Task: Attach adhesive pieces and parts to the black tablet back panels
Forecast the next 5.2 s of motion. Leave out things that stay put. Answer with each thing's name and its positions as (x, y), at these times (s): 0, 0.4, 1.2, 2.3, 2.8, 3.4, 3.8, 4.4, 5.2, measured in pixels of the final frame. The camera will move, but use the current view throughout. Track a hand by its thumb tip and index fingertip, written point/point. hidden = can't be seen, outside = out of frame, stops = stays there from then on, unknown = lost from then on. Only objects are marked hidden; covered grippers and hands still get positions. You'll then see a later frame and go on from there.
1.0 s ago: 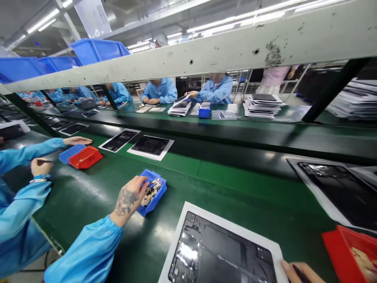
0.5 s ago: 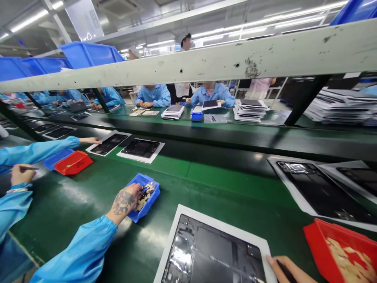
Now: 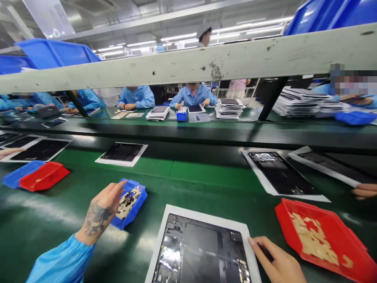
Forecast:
black tweezers: (265, 252) (273, 282) outside outside outside outside outside (363, 274) (297, 255)
small adhesive flex part with thin cable: (124, 185) (241, 257) (330, 256) (344, 247) (347, 251) (351, 258) (346, 259) (310, 239) (202, 217)
left hand: (125, 192)/(129, 187) (243, 249)/(235, 246) (343, 256)/(327, 245) (326, 237)/(330, 246) (348, 247)/(345, 252) (357, 256)/(360, 268) (350, 257)/(351, 268) (313, 234)/(308, 235) (200, 210)/(198, 198)
right hand: (250, 244)/(251, 251) (250, 269)/(244, 260) (335, 255)/(332, 266) (375, 258)/(366, 268) (360, 258)/(357, 268) (358, 257)/(343, 265) (353, 262)/(345, 272) (357, 265)/(345, 263) (324, 248)/(267, 236)

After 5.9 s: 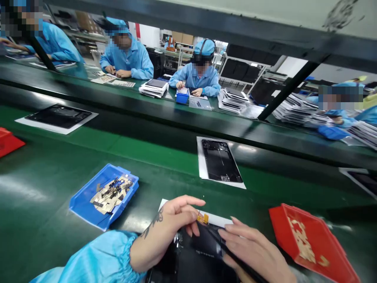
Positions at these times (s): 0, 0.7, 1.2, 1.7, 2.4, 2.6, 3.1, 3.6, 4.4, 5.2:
black tweezers: (236, 258) (264, 258) (214, 214) (211, 211) (195, 207) (194, 208) (194, 209) (194, 210) (194, 211) (194, 216)
small adhesive flex part with thin cable: (203, 218) (225, 235) (197, 231) (190, 226) (177, 221) stops
left hand: (198, 213)/(204, 203) (184, 197)/(204, 196) (172, 228)/(174, 220) (172, 232)/(178, 233) (169, 234)/(177, 230) (169, 235)/(176, 231) (168, 236)/(176, 230) (168, 234)/(176, 229) (168, 235)/(175, 230) (171, 233)/(175, 220)
right hand: (228, 255)/(221, 243) (250, 268)/(246, 260) (207, 211)/(209, 211) (204, 207)/(206, 207) (188, 206)/(192, 206) (187, 208)/(191, 208) (187, 210)/(190, 210) (187, 211)/(190, 211) (186, 212)/(188, 211) (186, 214)/(187, 215)

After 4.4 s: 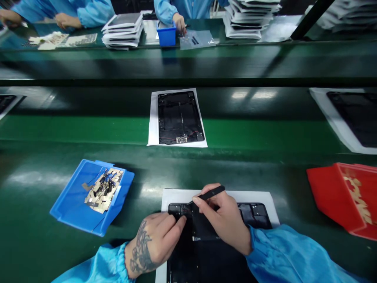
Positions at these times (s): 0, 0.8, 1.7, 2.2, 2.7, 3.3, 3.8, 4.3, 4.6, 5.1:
black tweezers: (207, 194) (208, 202) (210, 206) (214, 204) (215, 194) (214, 194) (212, 195) (210, 194) (211, 193) (215, 193)
left hand: (178, 227)/(186, 220) (181, 223)/(185, 207) (183, 229)/(188, 211) (183, 229)/(188, 211) (179, 225)/(188, 218) stops
right hand: (197, 197)/(200, 196) (197, 201)/(198, 202) (200, 205)/(202, 208) (203, 203)/(204, 203) (203, 195)/(207, 193) (203, 195)/(207, 194) (202, 196)/(206, 196) (199, 194)/(203, 194) (200, 193)/(205, 192) (203, 193)/(208, 193)

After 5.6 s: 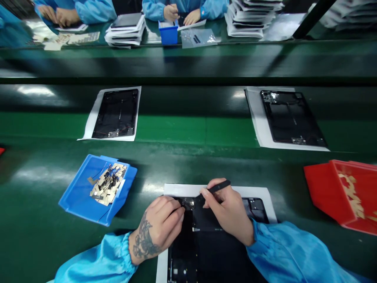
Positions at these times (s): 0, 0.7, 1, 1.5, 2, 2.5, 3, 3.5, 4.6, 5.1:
black tweezers: (214, 189) (215, 199) (214, 201) (214, 199) (219, 199) (217, 199) (221, 198) (209, 201) (220, 184) (220, 185)
left hand: (179, 217)/(187, 211) (182, 218)/(189, 206) (188, 223)/(190, 199) (187, 219)/(190, 198) (189, 224)/(190, 199) (193, 223)/(194, 197) (186, 219)/(195, 203) (188, 219)/(194, 202) (186, 215)/(189, 199) (193, 221)/(195, 200)
right hand: (204, 189)/(207, 190) (204, 197)/(205, 197) (204, 199)/(205, 197) (204, 196)/(204, 195) (208, 196)/(211, 197) (206, 198)/(210, 198) (208, 197)/(212, 196) (199, 201)/(201, 198) (209, 182)/(214, 184) (209, 184)/(213, 184)

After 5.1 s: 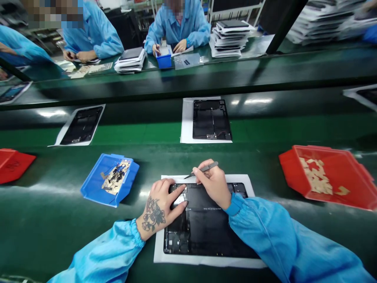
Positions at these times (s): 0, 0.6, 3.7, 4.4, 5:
black tablet back panel on white sheet: (208, 219) (208, 219) hidden (142, 122) (142, 122)
black tablet back panel on white sheet: (211, 119) (211, 119) (223, 134) (216, 207) (208, 198)
black tweezers: (203, 169) (206, 168) hidden hidden (216, 175)
left hand: (184, 201)/(186, 185) (185, 182)/(185, 174) unknown
right hand: (193, 168)/(198, 170) (200, 164)/(202, 167) (297, 108)/(270, 108) (221, 173)/(223, 180) (216, 174)/(214, 176)

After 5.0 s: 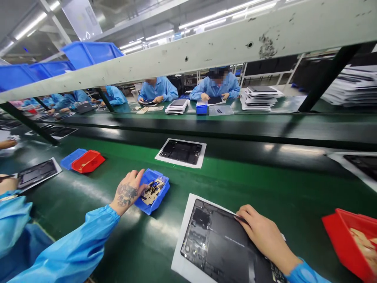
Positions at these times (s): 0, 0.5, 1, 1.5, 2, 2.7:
black tablet back panel on white sheet: (229, 248) (230, 262) stops
black tweezers: (240, 219) (242, 220) (262, 238) outside outside outside
small adhesive flex part with thin cable: hidden hidden (176, 195) (335, 280) outside outside
left hand: (144, 182)/(144, 172) (141, 179)/(142, 177) (172, 191)/(172, 193) (347, 280)/(325, 268) outside outside
right hand: (240, 217)/(238, 219) (240, 218)/(238, 219) (247, 226)/(240, 222) (340, 277)/outside outside outside

